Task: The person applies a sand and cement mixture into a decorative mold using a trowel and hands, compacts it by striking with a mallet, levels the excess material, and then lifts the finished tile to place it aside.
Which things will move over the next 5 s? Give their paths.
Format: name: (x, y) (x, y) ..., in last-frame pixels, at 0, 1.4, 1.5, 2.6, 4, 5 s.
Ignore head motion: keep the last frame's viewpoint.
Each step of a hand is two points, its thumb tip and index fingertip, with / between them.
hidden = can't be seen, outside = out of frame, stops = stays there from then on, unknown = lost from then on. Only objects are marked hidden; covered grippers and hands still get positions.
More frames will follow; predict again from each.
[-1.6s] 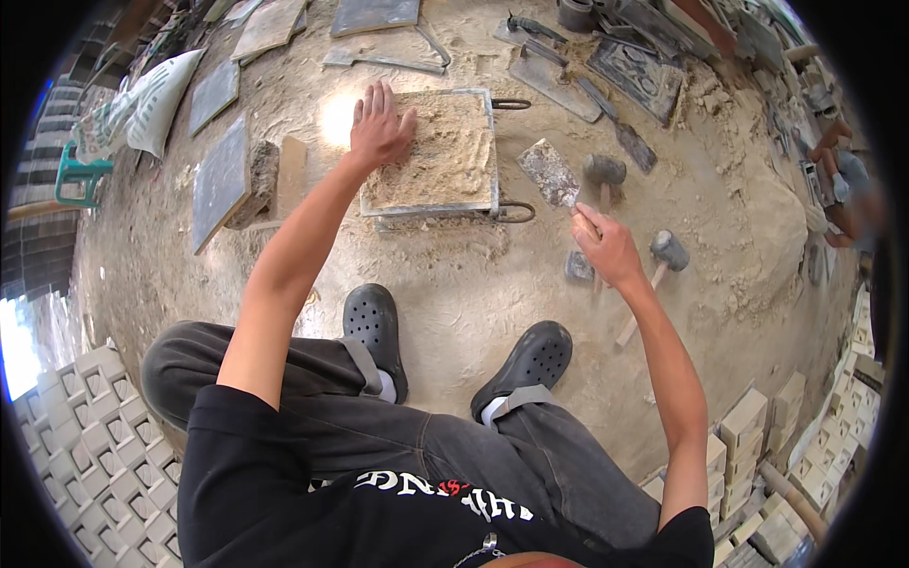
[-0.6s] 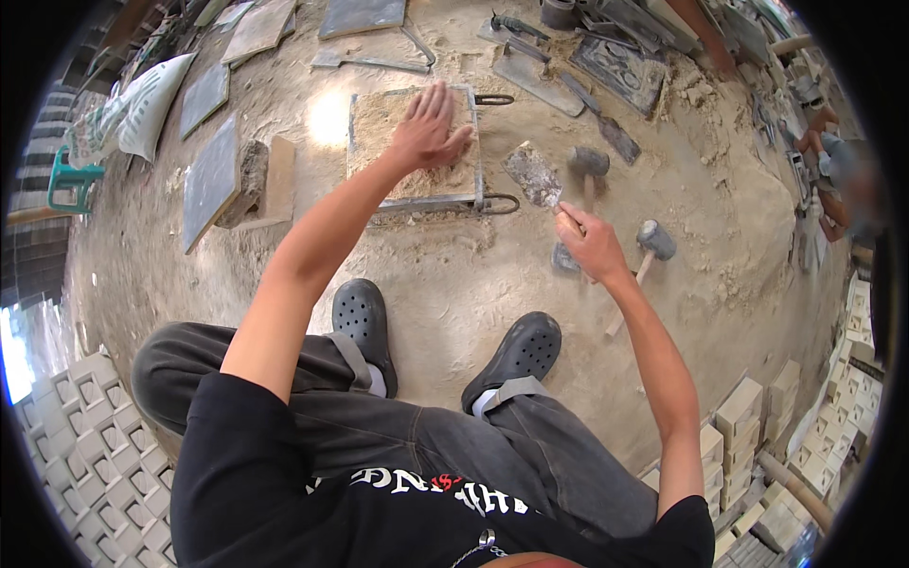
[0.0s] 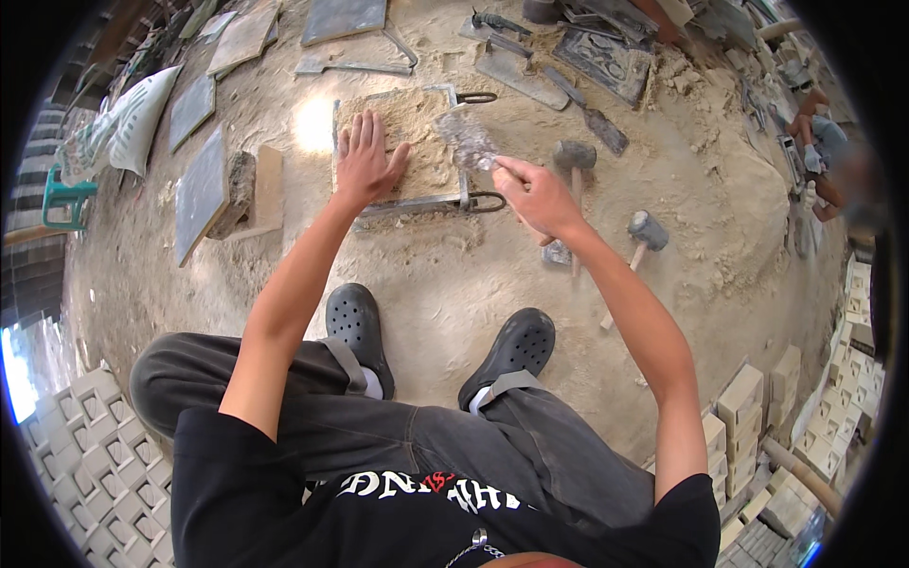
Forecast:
trowel with wooden handle: (491, 162) (444, 132) (451, 128) (497, 149) (449, 200) (478, 213)
left hand: (404, 141)/(368, 111) (420, 156)/(400, 118) (424, 156)/(400, 117) (455, 123)/(434, 84) (445, 194)/(437, 150) (473, 214)/(469, 173)
right hand: (503, 181)/(504, 161) (457, 137)/(462, 133) (464, 133)/(468, 132) (504, 149)/(512, 144) (445, 218)/(459, 206) (482, 237)/(487, 222)

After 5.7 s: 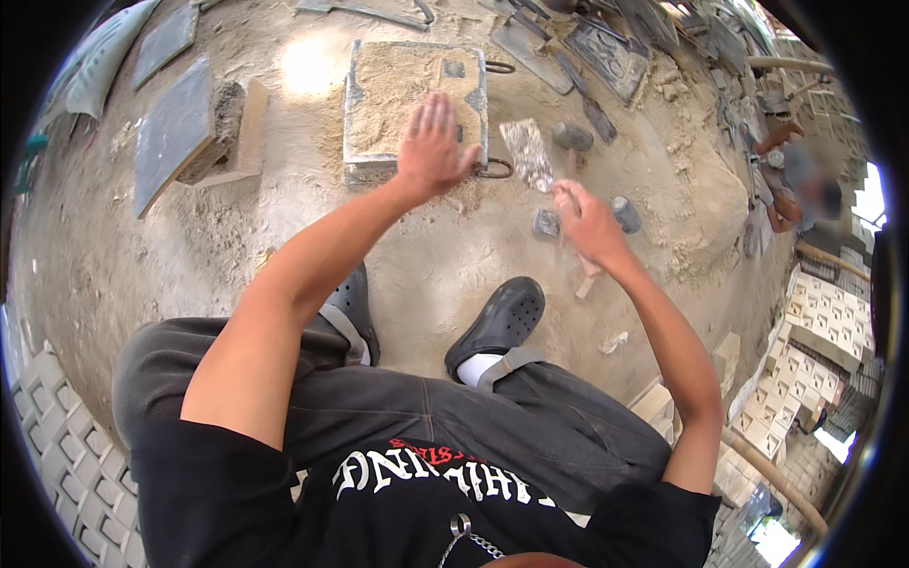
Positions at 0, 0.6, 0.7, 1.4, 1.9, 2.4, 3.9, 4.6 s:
trowel with wooden handle: (545, 185) (396, 85) (395, 100) (431, 172) (396, 109) (383, 100) (443, 217) (500, 174)
left hand: (475, 140)/(452, 97) (391, 67)/(389, 41) (391, 86)/(392, 55) (404, 145)/(402, 106) (338, 54)/(349, 30) (332, 45)/(346, 24) (419, 120)/(418, 81) (488, 138)/(481, 95)
right hand: (560, 197)/(558, 186) (402, 96)/(409, 101) (401, 118)/(406, 127) (449, 183)/(450, 179) (400, 124)/(407, 124) (388, 113)/(397, 116) (449, 233)/(458, 228) (495, 191)/(510, 180)

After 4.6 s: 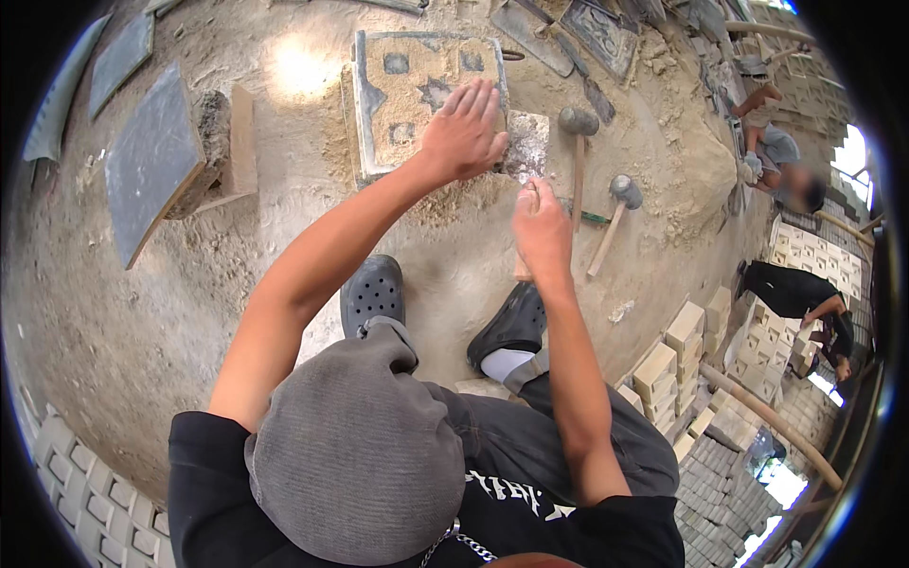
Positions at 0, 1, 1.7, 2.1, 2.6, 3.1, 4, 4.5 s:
trowel with wooden handle: (525, 173) (496, 150) (544, 200) (540, 204) (530, 212) (546, 215) (535, 130) (531, 175)
left hand: (505, 133)/(493, 86) (459, 203)/(444, 145) (451, 102)/(445, 52) (463, 105)/(479, 75) (540, 127)/(539, 86) (536, 133)/(536, 83) (480, 78)/(465, 43) (455, 137)/(437, 88)
right hand: (526, 192)/(534, 177) (501, 170)/(506, 156) (550, 213)/(553, 204) (546, 219)/(548, 211) (537, 224)/(539, 216) (551, 228)/(549, 221) (548, 151)/(551, 145) (537, 197)/(540, 187)

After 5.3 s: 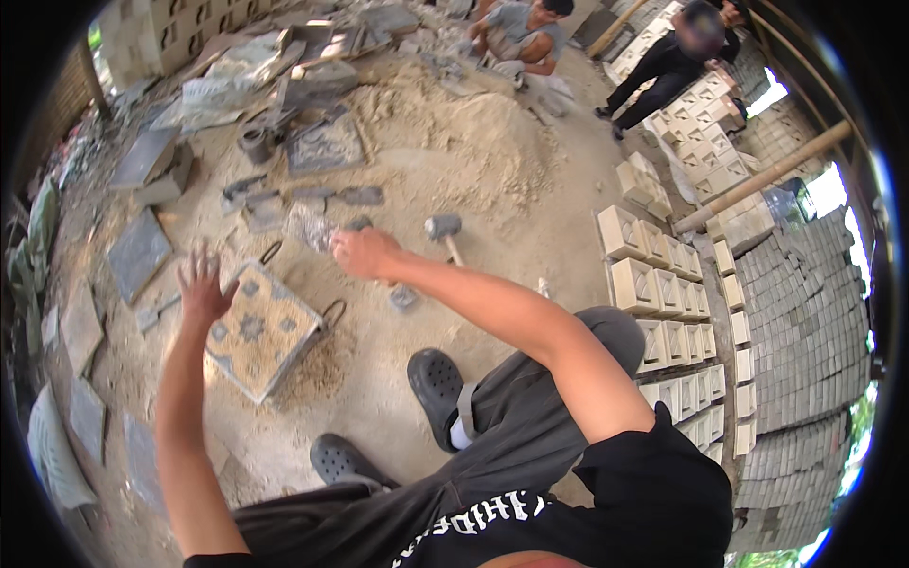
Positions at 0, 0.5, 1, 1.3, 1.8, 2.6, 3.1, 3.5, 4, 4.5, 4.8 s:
trowel with wooden handle: (327, 239) (323, 259) (334, 256) (328, 254) (283, 354) (351, 268) (358, 283) stops
left hand: (242, 287)/(222, 257) (326, 322)/(291, 299) (324, 323)/(288, 305) (378, 350)/(360, 320) (303, 404)/(297, 424) (204, 400)/(205, 395) (225, 354)/(236, 308) (220, 360)/(242, 299) (221, 364)/(245, 300) (223, 362)/(247, 298) (255, 314)/(286, 281)
right hand: (344, 253)/(339, 241) (344, 270)/(340, 260) (347, 263)/(340, 251) (341, 262)/(332, 250) (294, 345)/(282, 341) (355, 267)/(352, 258) (306, 268)/(290, 261) (319, 316)/(299, 313) (324, 319)/(315, 315) (315, 259)/(310, 253) (315, 338)/(278, 317)

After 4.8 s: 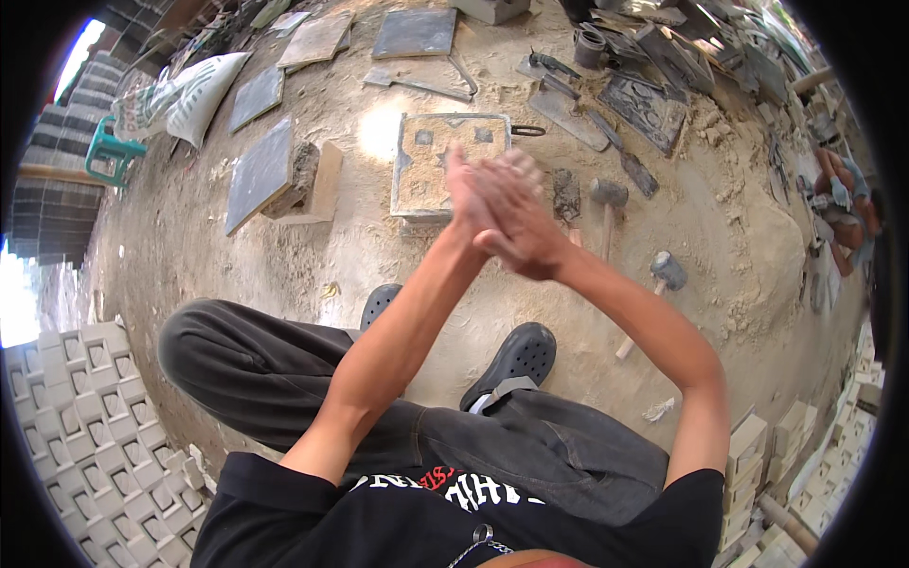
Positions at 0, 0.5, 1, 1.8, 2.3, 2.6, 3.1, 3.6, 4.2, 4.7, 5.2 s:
dark gray square board: (415, 33) (415, 33) (415, 33) (415, 33) (415, 33) (415, 33) (415, 33) (415, 33) (415, 33) (403, 34) (383, 46)
left hand: (458, 145)/(512, 152) (525, 144)/(542, 158) (505, 133)/(477, 107) (430, 143)/(405, 113) (397, 124)/(390, 117) (274, 115)/(256, 136) (252, 150)/(245, 161) (302, 142)/(289, 130) (299, 155)/(284, 136) (296, 158)/(282, 136) (292, 140)/(287, 133)
right hand: (484, 216)/(474, 167) (578, 176)/(586, 157) (539, 191)/(549, 170) (547, 212)/(560, 199) (545, 230)/(558, 214) (550, 229)/(564, 220) (548, 181)/(566, 171) (456, 93)/(472, 94) (453, 46)/(468, 58) (435, 48)/(454, 50) (448, 26)/(457, 29)

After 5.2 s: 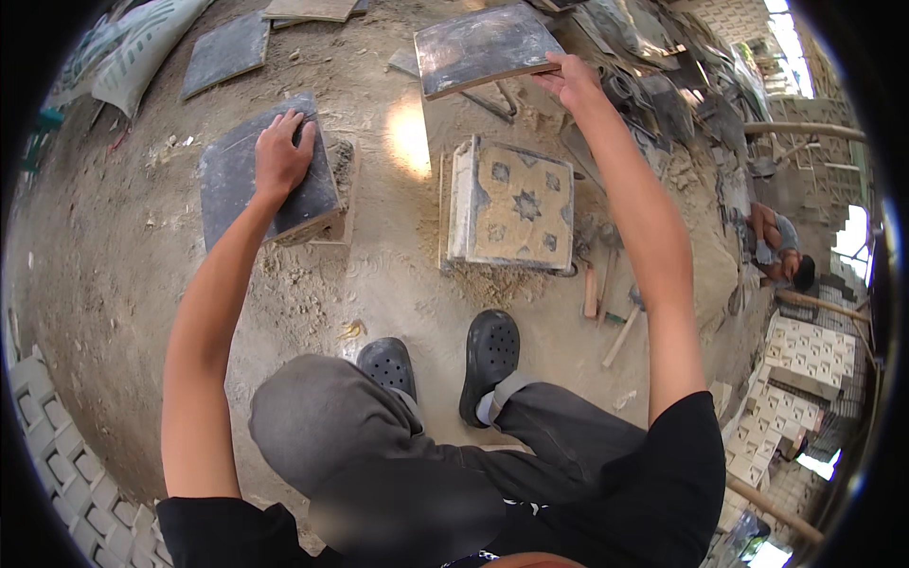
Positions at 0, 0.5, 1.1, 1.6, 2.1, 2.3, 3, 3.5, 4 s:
square metal tile mold filled with sand mix: (520, 206) (520, 206) (520, 206) (520, 206) (520, 206) (520, 206) (519, 206) (510, 203) (538, 252)
dark gray square board: (487, 50) (623, 175) (453, 338) (410, 372) stops
left hand: (314, 127)/(301, 113) (263, 105)/(272, 98) (232, 285)/(211, 278) (321, 367)/(308, 374) (375, 337)/(350, 336) (420, 273)/(405, 269) (459, 204)/(455, 214) (452, 209)/(448, 213) (478, 258)/(476, 260)
right hand: (549, 54)/(547, 56) (691, 141)/(682, 134) (494, 258)/(484, 256) (458, 331)/(456, 321) (549, 300)/(549, 299) (570, 256)/(569, 263) (580, 163)/(538, 165) (560, 156)/(528, 149) (591, 200)/(558, 193)

